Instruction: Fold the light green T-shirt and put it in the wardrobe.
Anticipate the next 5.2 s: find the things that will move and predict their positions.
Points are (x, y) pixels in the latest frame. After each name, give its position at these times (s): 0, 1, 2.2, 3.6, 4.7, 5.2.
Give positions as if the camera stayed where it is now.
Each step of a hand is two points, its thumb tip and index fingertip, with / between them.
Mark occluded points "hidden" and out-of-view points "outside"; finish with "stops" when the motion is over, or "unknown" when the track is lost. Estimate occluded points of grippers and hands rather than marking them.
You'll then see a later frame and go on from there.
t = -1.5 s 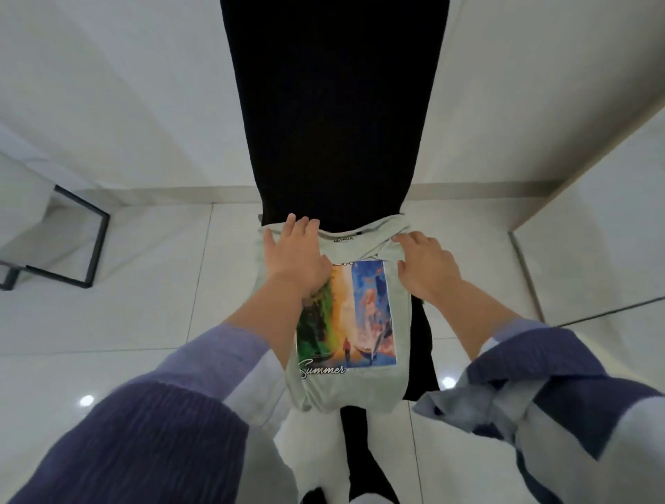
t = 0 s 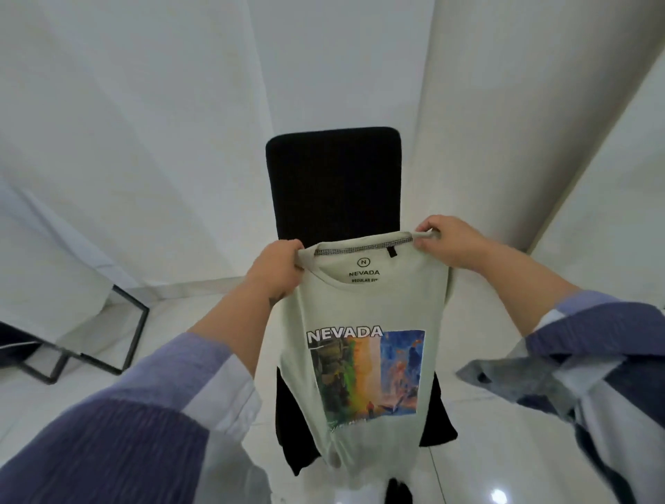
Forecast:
light green printed T-shirt: (364, 348) (415, 348) (405, 295) (375, 488) (347, 390) (345, 387)
left hand: (298, 264)/(304, 259) (257, 39)/(282, 27) (252, 80)/(292, 62) outside/(340, 488) (306, 328)/(302, 327) (303, 328)/(300, 327)
right hand: (416, 239)/(414, 237) (640, 55)/(638, 80) outside (442, 440)/(428, 451) (377, 315)/(374, 318) (321, 335)/(326, 318)

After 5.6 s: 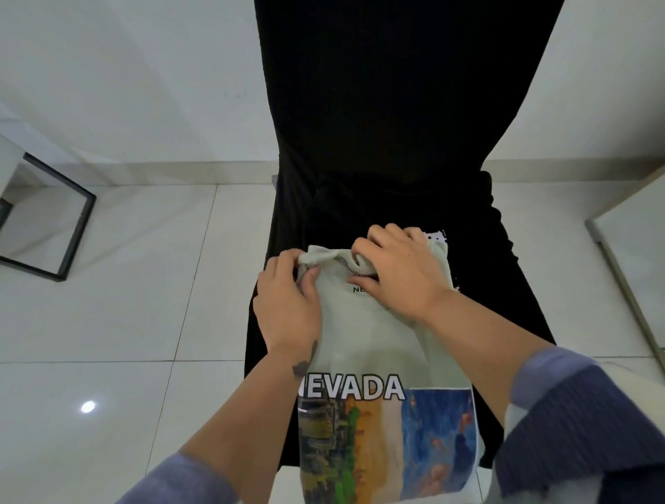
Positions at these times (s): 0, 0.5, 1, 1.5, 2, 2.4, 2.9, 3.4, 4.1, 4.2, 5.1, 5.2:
light green printed T-shirt: (382, 379) (383, 387) (394, 401) hidden hidden hidden hidden hidden hidden hidden hidden hidden
left hand: (309, 266)/(308, 258) (324, 277)/(301, 259) (339, 290)/(304, 276) outside/(335, 462) unknown
right hand: (347, 279)/(360, 258) (349, 275)/(371, 249) (354, 275)/(370, 263) unknown

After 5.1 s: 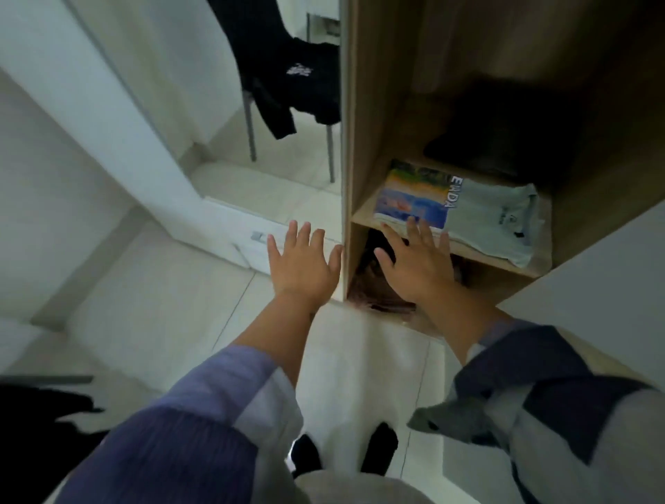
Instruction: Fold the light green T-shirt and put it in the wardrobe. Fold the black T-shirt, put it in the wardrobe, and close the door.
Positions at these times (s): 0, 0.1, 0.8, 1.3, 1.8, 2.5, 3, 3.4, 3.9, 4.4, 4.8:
black T-shirt with white lettering: outside outside outside outside (3, 501) outside outside outside hidden hidden hidden
left hand: (336, 243)/(320, 225) (287, 259)/(269, 239) outside outside outside outside unknown
right hand: (378, 246)/(384, 220) (333, 258)/(337, 228) outside outside outside outside outside outside unknown

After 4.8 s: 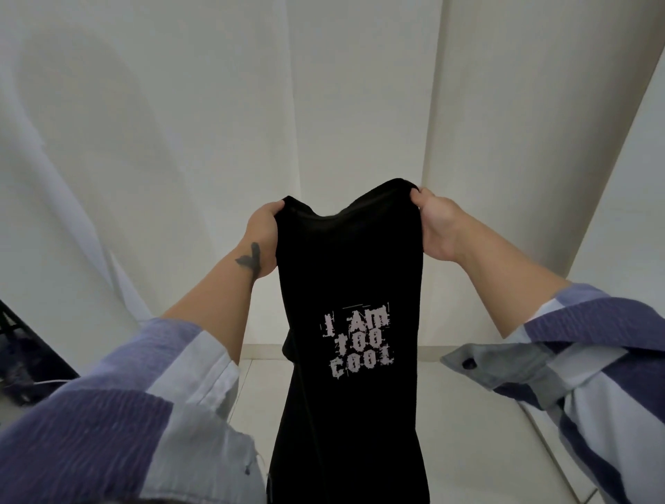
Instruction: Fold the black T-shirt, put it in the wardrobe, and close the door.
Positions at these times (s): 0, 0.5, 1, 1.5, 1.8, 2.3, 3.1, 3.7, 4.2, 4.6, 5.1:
black T-shirt with white lettering: (355, 338) (344, 290) (353, 323) (362, 473) outside (359, 468) (368, 465) (363, 457) (363, 450) (366, 419) (425, 330)
left hand: (288, 205)/(308, 216) (293, 177)/(307, 193) (324, 280)/(318, 271) (324, 482)/(315, 463) outside (315, 411)/(319, 413) (321, 389)/(316, 386) (320, 382)/(318, 379) (327, 380)/(318, 373) (329, 372)/(322, 371) (370, 361)/(364, 375)
right hand: (407, 192)/(393, 194) (397, 180)/(391, 180) (406, 267)/(398, 267) (422, 449)/(411, 448) outside/(429, 501) (397, 408)/(387, 415) (387, 383)/(389, 384) (337, 397)/(340, 380) (343, 387)/(342, 382) (349, 368)/(350, 356) (418, 275)/(419, 273)

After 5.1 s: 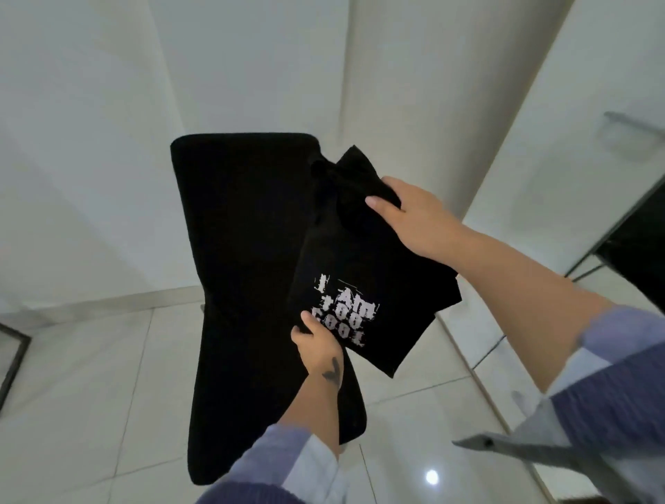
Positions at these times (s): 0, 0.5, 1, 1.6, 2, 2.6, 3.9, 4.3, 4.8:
black T-shirt with white lettering: (369, 265) (643, 298) outside outside outside outside hidden hidden hidden
left hand: (302, 312)/(294, 327) (493, 259)/(459, 266) outside outside outside outside unknown
right hand: (367, 193)/(364, 190) outside outside outside outside outside unknown

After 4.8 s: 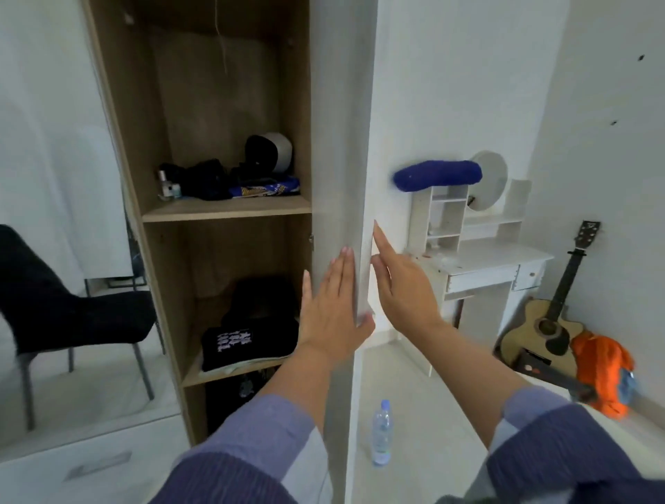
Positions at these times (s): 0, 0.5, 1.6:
white wardrobe door: (341, 218) (274, 237) (285, 222)
left hand: (377, 305)/(350, 249) (203, 307)/(178, 244) (147, 250)/(126, 208)
right hand: (375, 257)/(377, 217) (207, 284)/(225, 233) (169, 248)/(173, 210)

